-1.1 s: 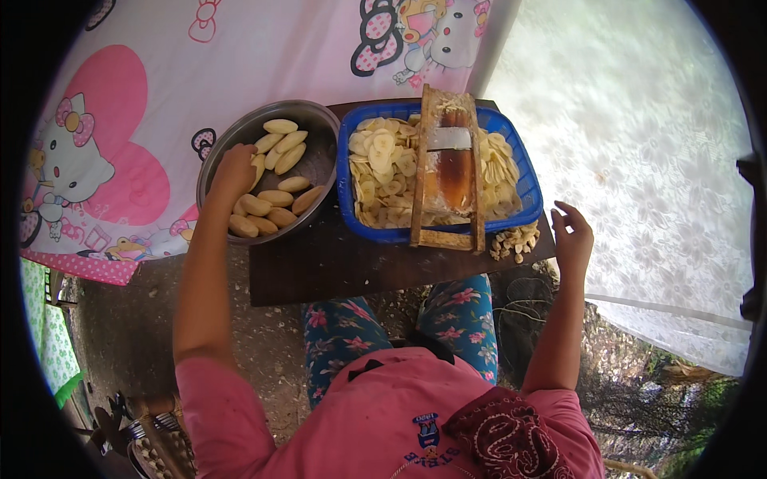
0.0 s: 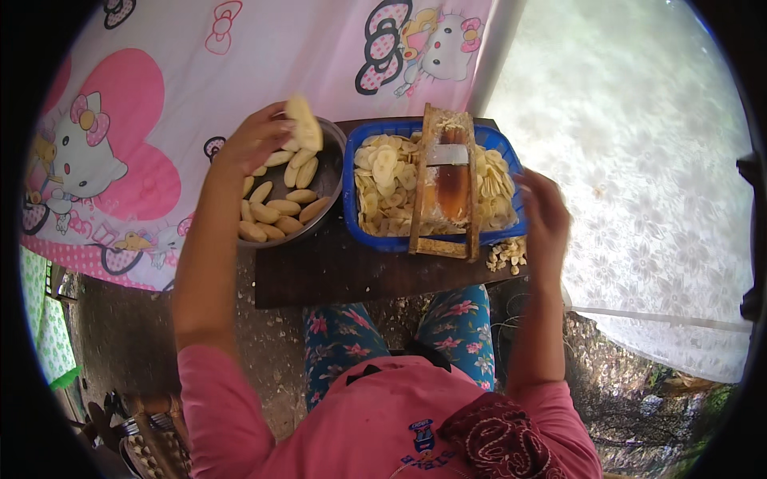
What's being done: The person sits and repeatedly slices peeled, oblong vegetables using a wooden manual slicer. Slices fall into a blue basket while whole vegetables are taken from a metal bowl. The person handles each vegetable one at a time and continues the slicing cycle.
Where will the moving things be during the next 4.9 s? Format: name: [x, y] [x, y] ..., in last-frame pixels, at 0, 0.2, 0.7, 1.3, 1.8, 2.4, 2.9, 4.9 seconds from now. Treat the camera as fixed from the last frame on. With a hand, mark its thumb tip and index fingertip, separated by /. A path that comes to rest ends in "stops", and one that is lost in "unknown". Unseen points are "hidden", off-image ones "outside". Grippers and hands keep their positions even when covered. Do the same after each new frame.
peeled pale oblong vegetable: [304, 123] [454, 124] [550, 168] [521, 193] [523, 194] [522, 199] [520, 202] [519, 209]
wooden slicer with metal blade: [446, 182] [446, 182] [461, 173] [495, 179] stops
left hand: [292, 125]/[298, 109] [443, 138]/[441, 108] [441, 199]/[426, 163] [477, 200]/[463, 166] [479, 202]/[465, 168] stops
right hand: [521, 195]/[524, 171] [448, 166]/[471, 107] [548, 163]/[572, 142] [518, 208]/[537, 160] [520, 198]/[536, 156] [518, 200]/[539, 159] [517, 202]/[537, 161] [514, 204]/[532, 168]

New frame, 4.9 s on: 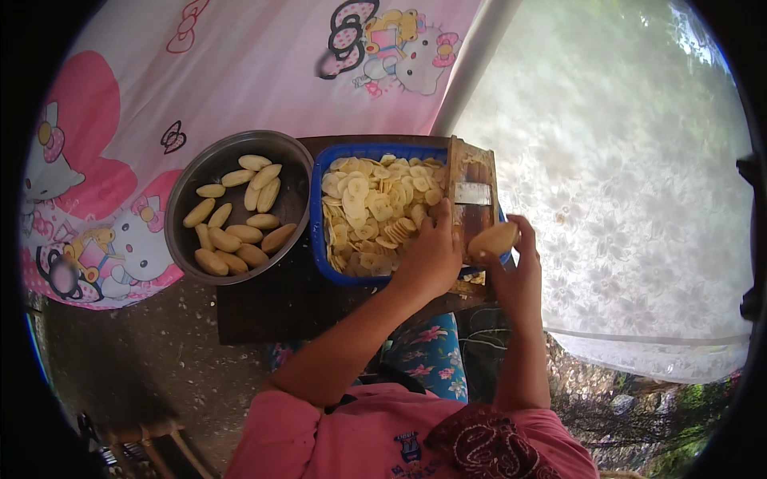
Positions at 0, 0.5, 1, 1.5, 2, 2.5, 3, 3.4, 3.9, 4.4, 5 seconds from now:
peeled pale oblong vegetable: [494, 241] [494, 239] [491, 244] [491, 235] [490, 232] [488, 223] [490, 216] [490, 160] [489, 153] [490, 157] [487, 164]
right hand: [489, 235]/[509, 199] [487, 241]/[512, 204] [488, 246]/[511, 207] [486, 237]/[509, 200] [482, 237]/[506, 200] [482, 227]/[507, 192] [484, 221]/[509, 189] [483, 174]/[504, 145] [482, 166]/[502, 138] [483, 171]/[503, 143] [480, 181]/[500, 151]

